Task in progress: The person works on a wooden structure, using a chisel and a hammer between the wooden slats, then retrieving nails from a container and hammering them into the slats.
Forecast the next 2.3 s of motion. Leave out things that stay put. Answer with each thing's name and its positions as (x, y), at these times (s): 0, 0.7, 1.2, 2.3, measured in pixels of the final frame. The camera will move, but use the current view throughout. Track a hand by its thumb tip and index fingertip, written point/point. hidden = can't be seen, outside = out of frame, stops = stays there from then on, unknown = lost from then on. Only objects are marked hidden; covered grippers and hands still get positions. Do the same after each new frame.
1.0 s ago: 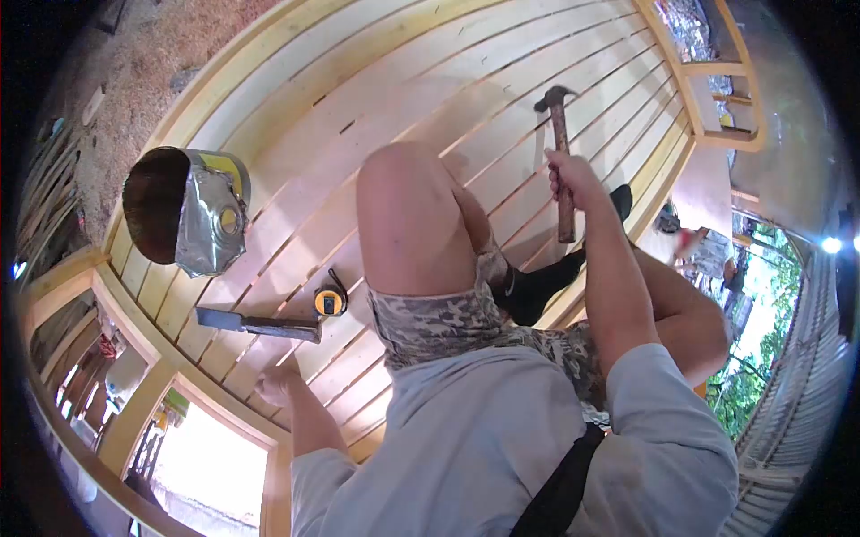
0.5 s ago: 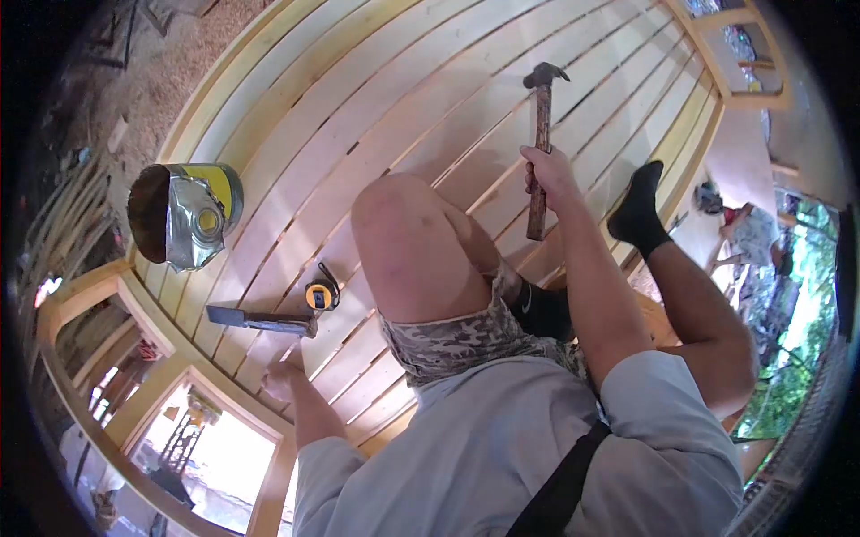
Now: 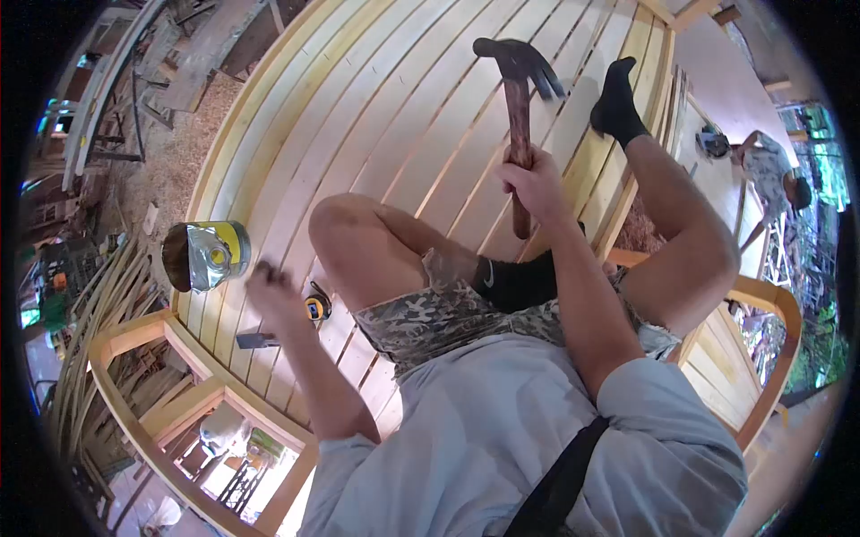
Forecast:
claw hammer with wooden handle: (519, 128) (540, 143) (519, 149) (521, 126)
bunch of dark nails: (271, 274) (502, 139) (476, 146) hidden
left hand: (264, 272)/(269, 271) (501, 135)/(491, 142) (464, 131)/(471, 136) (429, 98)/(428, 93)
right hand: (500, 158)/(505, 167) (518, 147)/(517, 157) (495, 154)/(495, 162) (506, 129)/(512, 125)

